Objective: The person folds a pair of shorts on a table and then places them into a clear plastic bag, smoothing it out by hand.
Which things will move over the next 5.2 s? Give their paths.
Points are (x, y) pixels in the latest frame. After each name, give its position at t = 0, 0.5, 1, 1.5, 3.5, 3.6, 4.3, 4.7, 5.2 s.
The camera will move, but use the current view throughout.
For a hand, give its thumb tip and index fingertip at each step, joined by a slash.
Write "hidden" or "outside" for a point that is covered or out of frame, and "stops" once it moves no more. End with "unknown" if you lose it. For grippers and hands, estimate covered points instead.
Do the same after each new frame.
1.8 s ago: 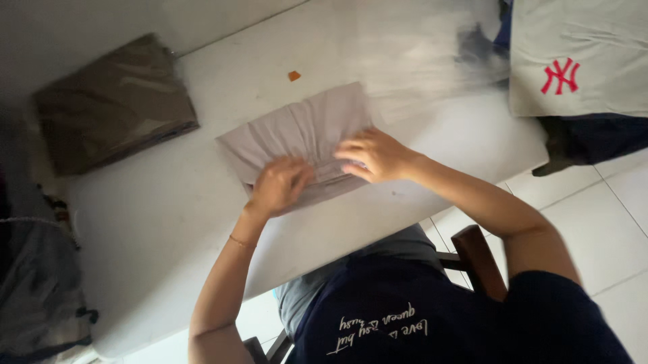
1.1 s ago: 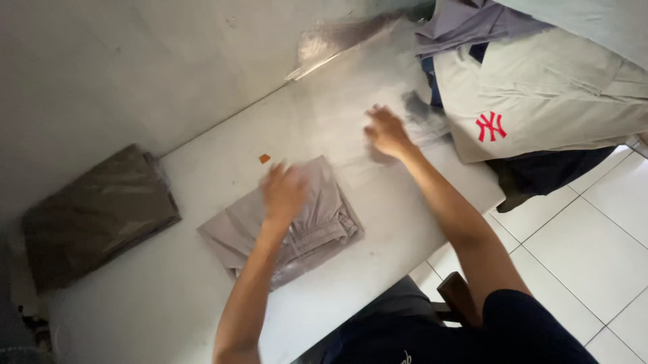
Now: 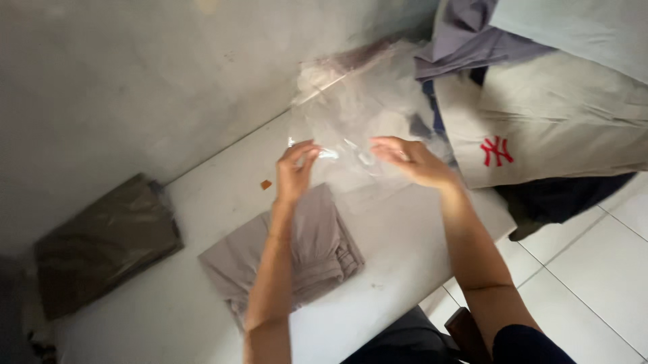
folded light mauve shorts: (286, 255) (286, 255) (286, 255) (286, 255) (286, 255) (286, 255) (286, 255) (275, 250) (313, 233)
clear plastic bag: (359, 126) (277, 275) (240, 315) (244, 311) outside (170, 356) outside stops
left hand: (317, 151)/(319, 150) (219, 274)/(224, 267) (269, 293)/(252, 267) (283, 269)/(278, 267) outside outside (212, 341)/(207, 325) (282, 284)/(279, 274) (282, 277)/(269, 282)
right hand: (382, 157)/(371, 144) (320, 227)/(312, 195) (287, 247)/(283, 227) (290, 254)/(284, 238) (287, 292)/(287, 294) (295, 312)/(292, 313) (323, 233)/(334, 220) (313, 238)/(319, 223) (345, 216)/(343, 188)

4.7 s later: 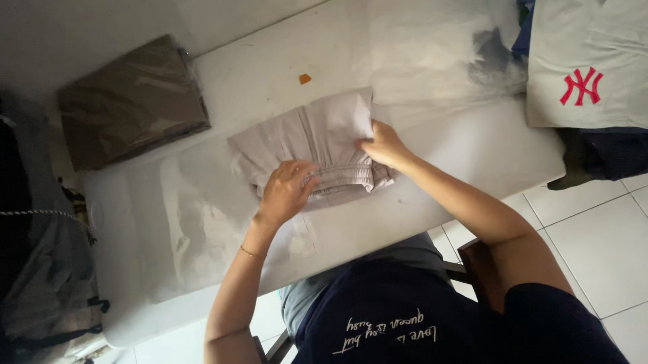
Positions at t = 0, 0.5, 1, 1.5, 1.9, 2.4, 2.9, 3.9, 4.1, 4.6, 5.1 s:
folded light mauve shorts: (310, 149) (352, 139) (352, 130) (362, 136) (371, 118) (345, 156) (320, 185) (282, 188) (279, 192) (282, 185) (297, 166)
clear plastic bag: (208, 220) (208, 220) (208, 220) (208, 220) (241, 206) (264, 197) (248, 214) (259, 246) (249, 246) (238, 225) (283, 197)
left hand: (318, 179)/(316, 168) (313, 175)/(298, 178) (346, 157)/(320, 151) (283, 186)/(270, 178) (315, 179)/(309, 179) (277, 170)/(283, 169) (293, 163)/(290, 164) (356, 183)/(351, 180) (354, 184)/(350, 181) (356, 184)/(351, 182) (369, 186)/(363, 183)
right hand: (355, 143)/(362, 129) (400, 123)/(408, 90) (330, 132)/(353, 128) (366, 129)/(365, 118) (386, 119)/(383, 77) (360, 149)/(347, 130) (315, 188)/(308, 187) (278, 192)/(261, 184) (284, 179)/(263, 159) (329, 193)/(316, 162) (301, 172)/(296, 164)

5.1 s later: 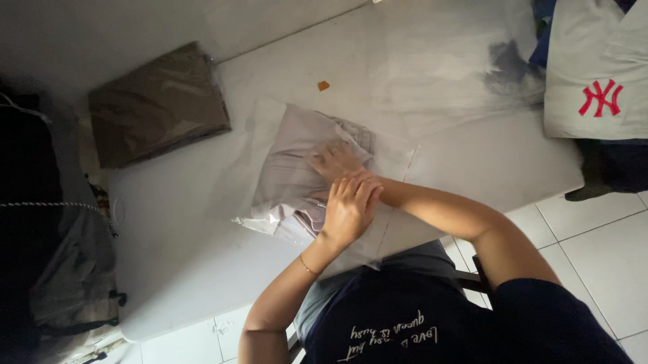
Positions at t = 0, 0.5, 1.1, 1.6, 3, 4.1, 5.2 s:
folded light mauve shorts: (310, 170) (311, 170) (311, 173) (325, 171) (325, 175) (301, 170) (293, 170)
left hand: (385, 188)/(378, 185) (378, 194)/(374, 193) (363, 190)/(358, 175) (202, 168)/(214, 178) (226, 178)/(224, 180) (400, 266)/(403, 226) (409, 251)/(394, 210)
right hand: (314, 175)/(309, 167) (308, 195)/(289, 189) (270, 230)/(260, 219) (297, 211)/(278, 212) (349, 185)/(341, 159) (346, 191)/(324, 184) (347, 196)/(324, 182)

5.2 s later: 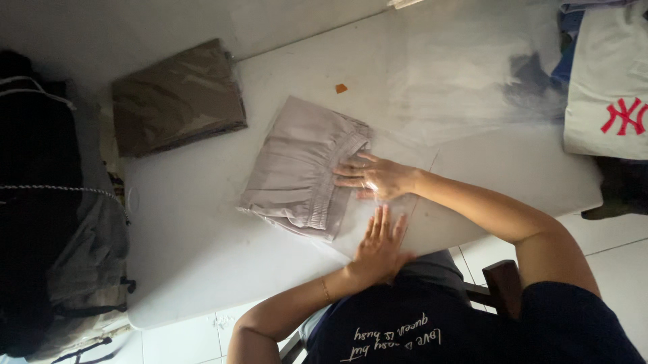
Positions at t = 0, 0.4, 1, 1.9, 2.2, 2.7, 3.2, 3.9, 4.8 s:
folded light mauve shorts: (306, 168) (287, 167) (281, 164) (332, 138) (332, 139) (333, 137) (330, 141) (321, 139) (322, 134)
clear plastic bag: (336, 180) (316, 177) (312, 178) (354, 166) (356, 165) (355, 163) (358, 168) (351, 169) (348, 165)
left hand: (416, 258)/(404, 215) (384, 229)/(389, 213) (373, 216)/(381, 192) (381, 225)/(400, 205) (384, 228)/(406, 205) (384, 226)/(406, 201) (408, 269)/(407, 212) (351, 257)/(366, 246) (349, 250)/(354, 238)
right hand: (358, 197)/(335, 183) (343, 199)/(322, 179) (316, 206)/(295, 192) (276, 172)/(265, 165) (279, 170)/(264, 159) (275, 170)/(264, 161) (332, 200)/(310, 178) (311, 198)/(290, 179) (296, 184)/(287, 173)

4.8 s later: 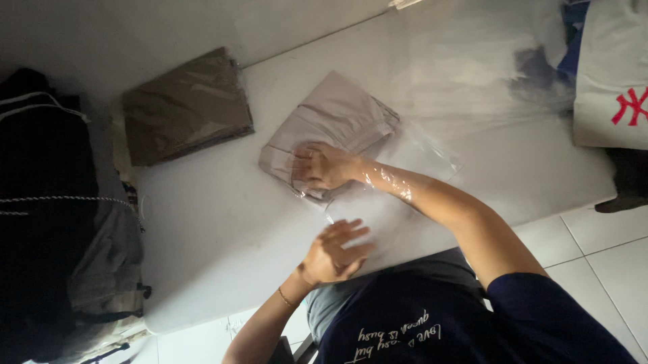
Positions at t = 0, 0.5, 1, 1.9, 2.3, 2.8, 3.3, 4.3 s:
folded light mauve shorts: (329, 138) (331, 137) (331, 140) (335, 150) (323, 165) (326, 172) (335, 165) (335, 165)
clear plastic bag: (356, 167) (359, 165) (361, 166) (368, 163) (357, 184) (362, 185) (368, 185) (362, 178)
left hand: (361, 251)/(365, 239) (273, 156)/(261, 163) (272, 157)/(266, 160) (297, 181)/(295, 187) (295, 212)/(243, 184) (298, 175)/(279, 162) (388, 182)/(375, 169) (441, 180)/(437, 174)
right hand: (305, 187)/(296, 177) (322, 199)/(303, 175) (328, 205)/(307, 177) (366, 242)/(370, 185) (337, 200)/(329, 190) (365, 134)/(368, 125) (470, 151)/(480, 160) (420, 193)/(403, 171)

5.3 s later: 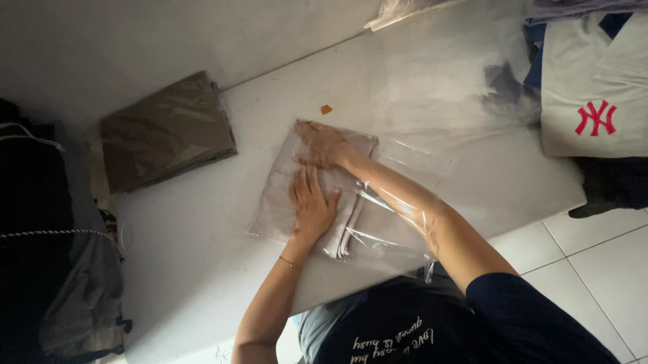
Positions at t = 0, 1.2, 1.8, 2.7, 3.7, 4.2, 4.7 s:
folded light mauve shorts: (314, 188) (319, 189) (319, 190) (332, 191) (325, 193) (335, 201) (339, 211)
clear plastic bag: (349, 200) (359, 203) (357, 204) (369, 208) (367, 204) stops
left hand: (340, 192)/(315, 170) (346, 197)/(322, 171) (347, 196)/(320, 170) (359, 200)/(331, 170) (315, 156)/(311, 146) (298, 152)/(291, 140) (292, 156)/(288, 159)
right hand: (299, 161)/(299, 130) (299, 163)/(300, 132) (305, 159)/(301, 133) (338, 178)/(330, 147) (371, 206)/(361, 176) (390, 193)/(372, 177) (373, 178)/(364, 167)

